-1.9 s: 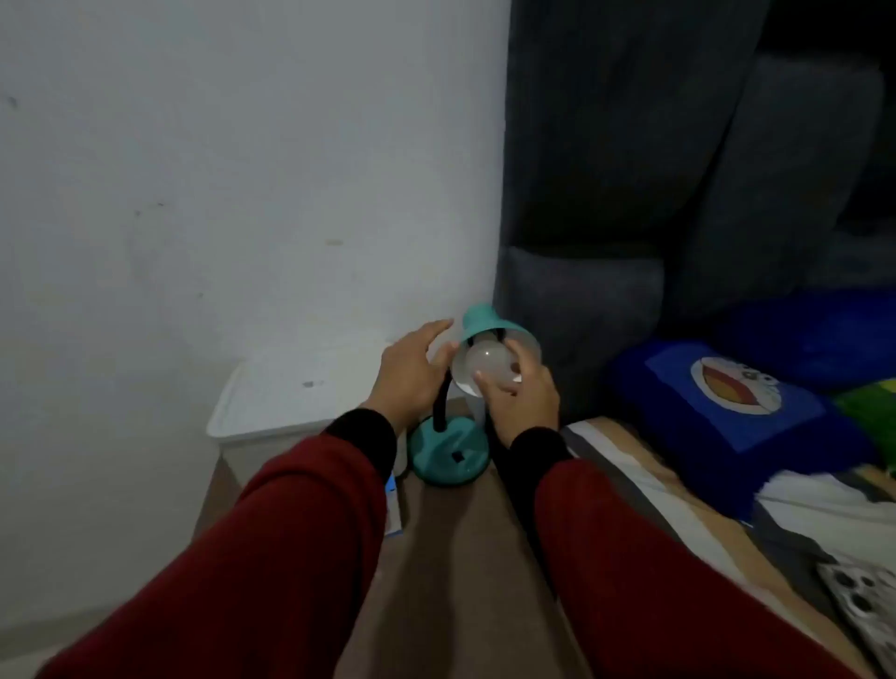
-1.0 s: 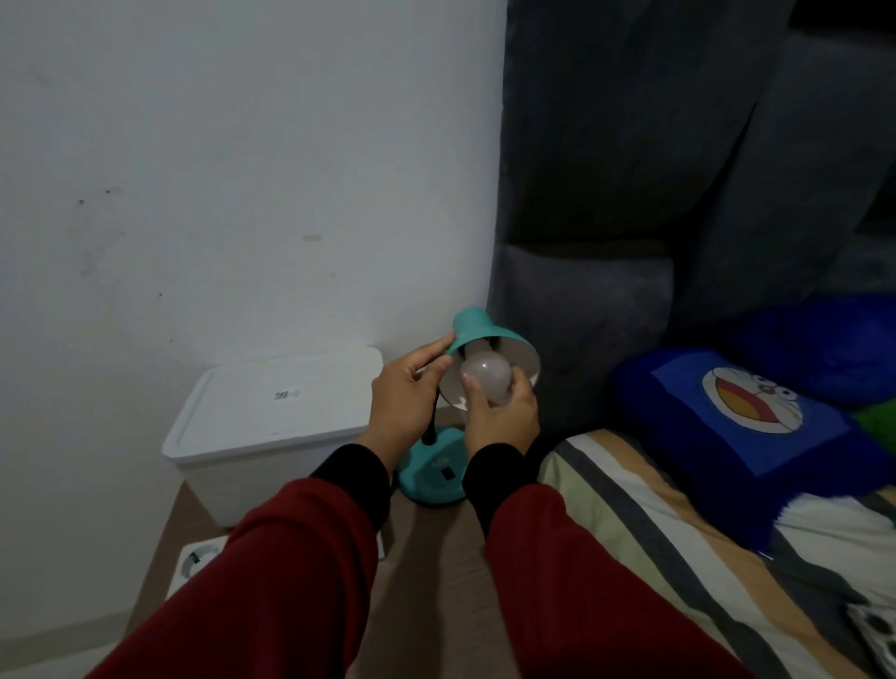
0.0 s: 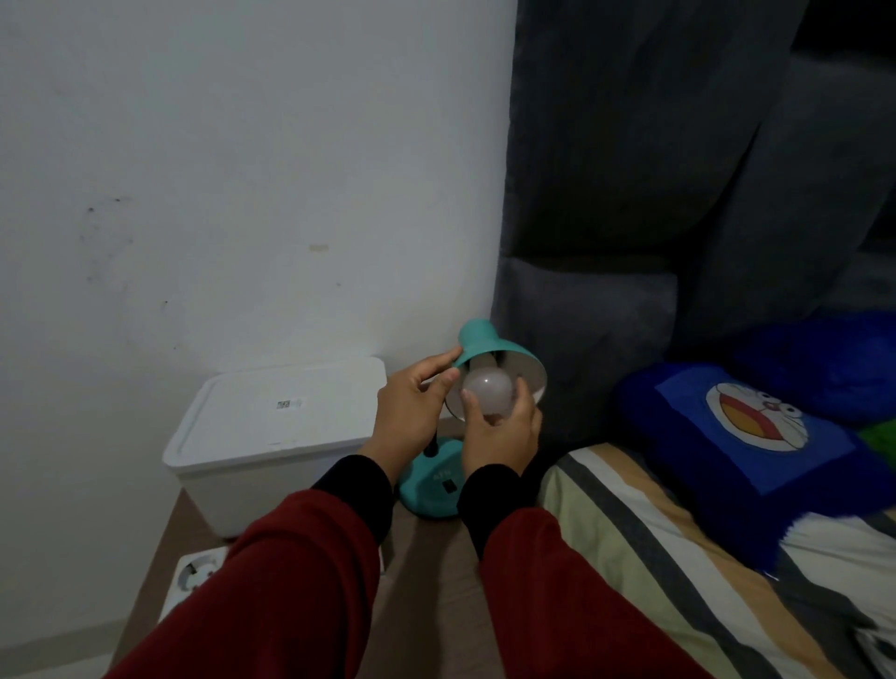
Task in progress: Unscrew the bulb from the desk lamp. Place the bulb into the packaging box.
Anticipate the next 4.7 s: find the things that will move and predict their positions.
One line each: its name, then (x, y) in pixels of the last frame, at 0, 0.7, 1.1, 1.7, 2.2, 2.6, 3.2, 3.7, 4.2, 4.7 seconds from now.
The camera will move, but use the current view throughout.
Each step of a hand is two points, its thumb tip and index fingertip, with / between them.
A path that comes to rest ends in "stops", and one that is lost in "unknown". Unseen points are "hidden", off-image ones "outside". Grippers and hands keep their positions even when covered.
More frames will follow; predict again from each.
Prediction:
white light bulb: (487, 386) (494, 382) (496, 383) (487, 386) (493, 385) (497, 383) (499, 391) (504, 424) (454, 541) (371, 598)
small blue and white bulb box: (367, 555) (367, 555) (367, 555) (367, 555) (367, 555) (367, 555) (367, 555) (367, 555) (367, 555) (335, 541)
left hand: (454, 368)/(458, 344) (455, 368)/(458, 343) (454, 368)/(458, 345) (454, 368)/(460, 344) (457, 368)/(460, 344) (457, 368)/(460, 344) (458, 366)/(461, 343) (442, 399)/(429, 379) (334, 539)/(336, 511) (330, 550)/(328, 517)
right hand: (465, 394)/(519, 369) (464, 392)/(526, 367) (466, 385)/(526, 361) (464, 383)/(528, 368) (465, 384)/(527, 365) (467, 395)/(519, 364) (475, 410)/(517, 370) (478, 424)/(511, 374) (462, 508)/(469, 458) (418, 592)/(415, 548)

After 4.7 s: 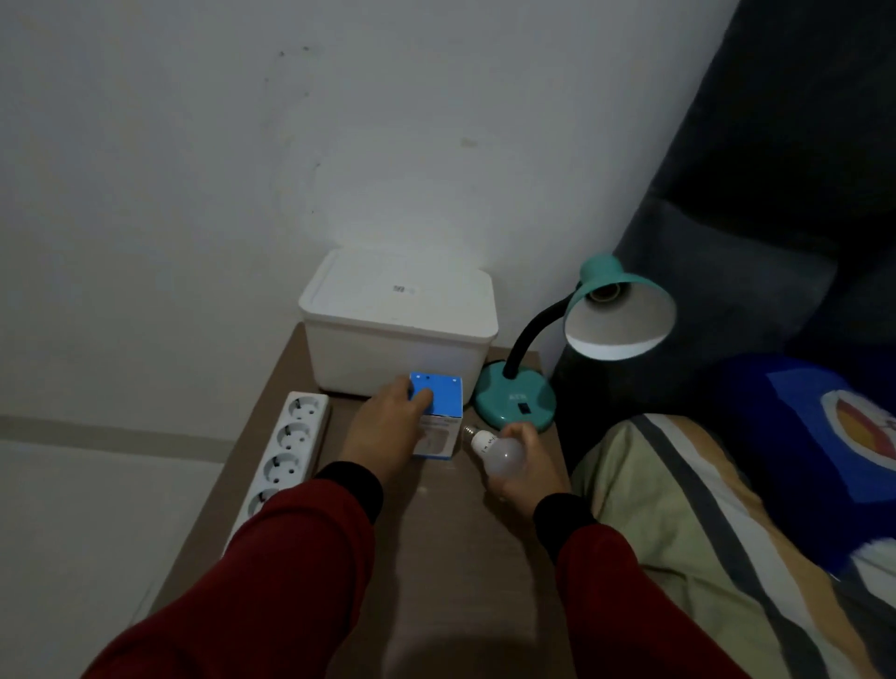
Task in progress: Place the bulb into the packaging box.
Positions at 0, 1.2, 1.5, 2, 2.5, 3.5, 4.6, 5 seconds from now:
white light bulb: hidden hidden hidden (423, 389) (427, 389) (431, 384) (433, 383) (454, 390)
left hand: (421, 422)/(423, 396) (425, 406)/(414, 369) (425, 402)/(412, 358) (424, 401)/(418, 334) (437, 408)/(418, 325) stops
right hand: (491, 480)/(496, 444) (450, 411)/(462, 382) (449, 391)/(467, 375) (446, 379)/(452, 362) (428, 401)/(438, 369) (428, 400)/(448, 359) (424, 387)/(453, 348) (453, 386)/(453, 349)

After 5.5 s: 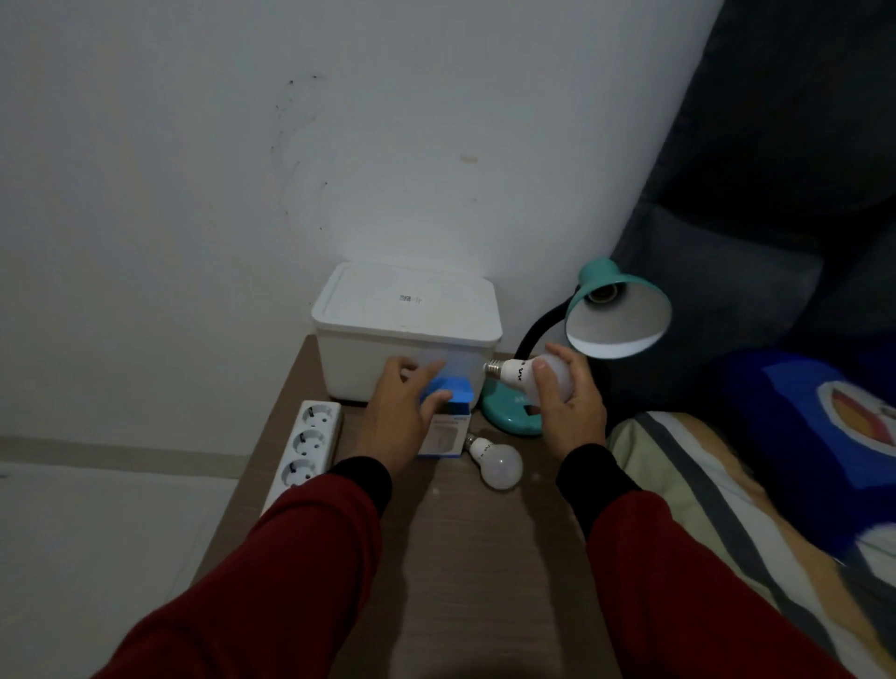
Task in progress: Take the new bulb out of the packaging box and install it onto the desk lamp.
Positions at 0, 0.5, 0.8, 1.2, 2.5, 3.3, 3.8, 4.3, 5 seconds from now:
white light bulb: (536, 377) (519, 372) (519, 372) (515, 376) (619, 317) (632, 316) (619, 318) stops
small blue and white bulb box: (447, 417) (444, 411) (447, 410) (446, 409) (504, 430) (504, 430) (504, 430) (504, 430) hidden
left hand: (444, 389)/(438, 354) (436, 406)/(443, 385) (439, 393)/(447, 380) (439, 404)/(446, 390) (585, 289)/(607, 268) stops
right hand: (533, 361)/(539, 345) (515, 358)/(520, 345) (521, 361)/(524, 351) (515, 357)/(525, 364) (591, 317)/(631, 317) (607, 311)/(642, 318) (594, 315)/(634, 317) (606, 311)/(638, 325) (599, 310)/(636, 316)

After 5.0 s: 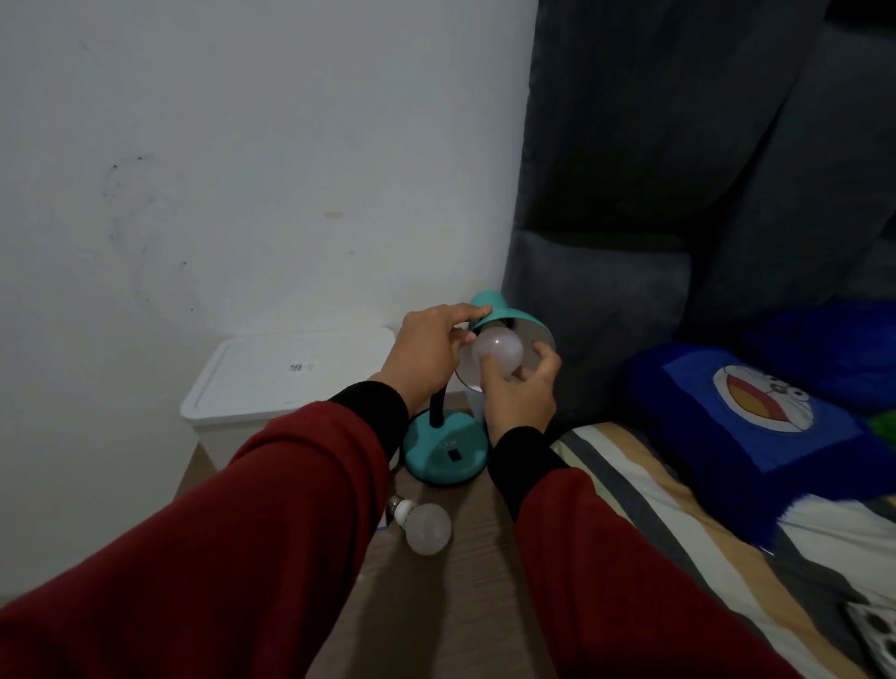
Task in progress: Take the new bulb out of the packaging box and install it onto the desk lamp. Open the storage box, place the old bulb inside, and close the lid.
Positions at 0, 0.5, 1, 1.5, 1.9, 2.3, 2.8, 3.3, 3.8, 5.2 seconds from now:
left hand: (460, 332)/(481, 307) (458, 331)/(480, 307) (457, 331)/(479, 308) (457, 331)/(479, 308) (457, 331)/(479, 309) (456, 331)/(480, 307) (453, 330)/(477, 307) (456, 332)/(480, 307) (443, 357)/(438, 323) (257, 416)/(218, 374)
right hand: (481, 349)/(524, 346) (483, 344)/(529, 347) (488, 347)/(514, 353) (491, 346)/(529, 351) (493, 329)/(498, 361) (487, 341)/(517, 353) (496, 338)/(516, 349) (507, 328)/(510, 351) (490, 375)/(526, 359) (338, 407)/(368, 368)

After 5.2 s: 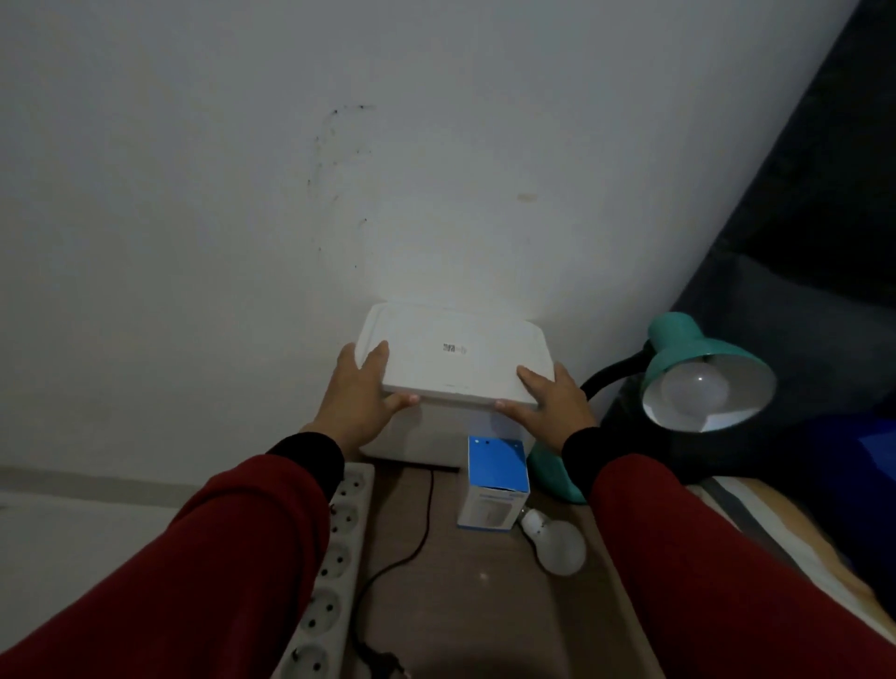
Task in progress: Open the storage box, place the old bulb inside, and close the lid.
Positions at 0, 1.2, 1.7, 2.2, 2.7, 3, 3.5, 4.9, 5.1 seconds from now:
white light bulb: (554, 543) (554, 543) (554, 543) (554, 543) (554, 543) (554, 543) (554, 543) (592, 495) (591, 438)
white storage box lid: (452, 350) (453, 346) (462, 306) (497, 466) (494, 642) (485, 663) (481, 649) (482, 658) (482, 658)
left hand: (418, 392)/(382, 340) (418, 391)/(386, 340) (416, 355)/(376, 310) (445, 627)/(385, 530) outside outside outside (424, 475)/(399, 448) (426, 413)/(400, 392)
right hand: (496, 402)/(522, 365) (507, 392)/(526, 361) (524, 371)/(556, 329) (594, 631)/(649, 545) outside outside outside (569, 515)/(588, 470) (566, 459)/(586, 415)

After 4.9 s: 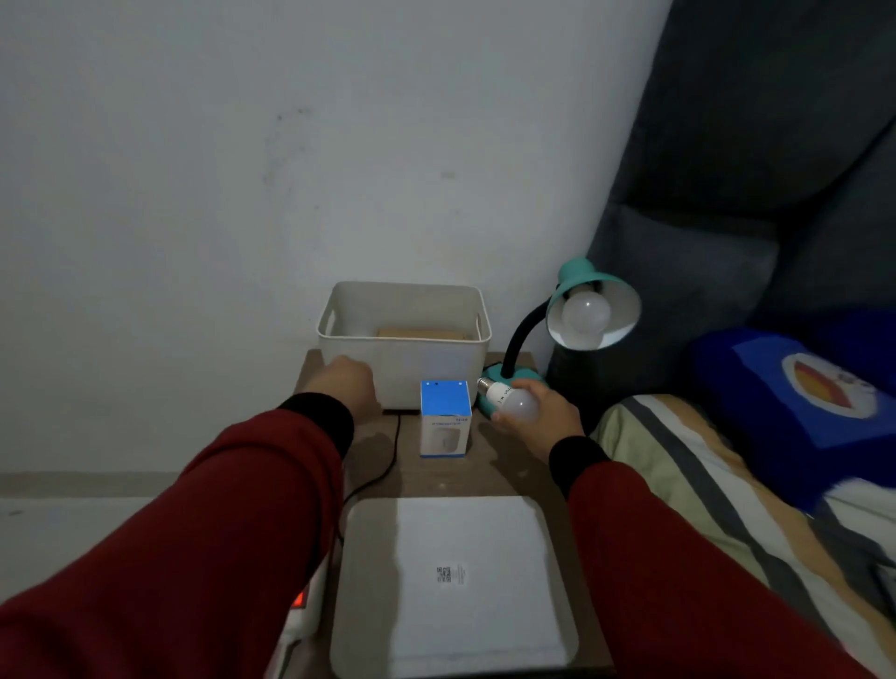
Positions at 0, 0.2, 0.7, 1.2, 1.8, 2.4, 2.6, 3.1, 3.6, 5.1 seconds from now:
white light bulb: (511, 402) (501, 354) (435, 307) (423, 326) (438, 324) (438, 324) (438, 324) (438, 324) (438, 324) hidden
white storage box lid: (451, 581) (451, 581) (451, 581) (451, 581) (451, 581) (451, 581) (451, 581) (450, 541) (450, 467) (410, 318)
left hand: (378, 399)/(358, 384) (373, 348)/(353, 337) (374, 318)/(363, 310) (380, 345)/(366, 337) (370, 304)/(362, 296) (378, 430)/(358, 410) (403, 537)/(371, 494) (422, 625)/(374, 559) (423, 546)/(369, 491) (373, 318)/(347, 316)
right hand: (492, 416)/(510, 386) (482, 370)/(499, 339) (424, 321)/(433, 300) (421, 344)/(421, 321) (433, 309)/(453, 295) (474, 433)/(495, 400) (472, 541)/(493, 477) (492, 633)/(528, 560) (504, 543)/(542, 491) (441, 317)/(469, 311)

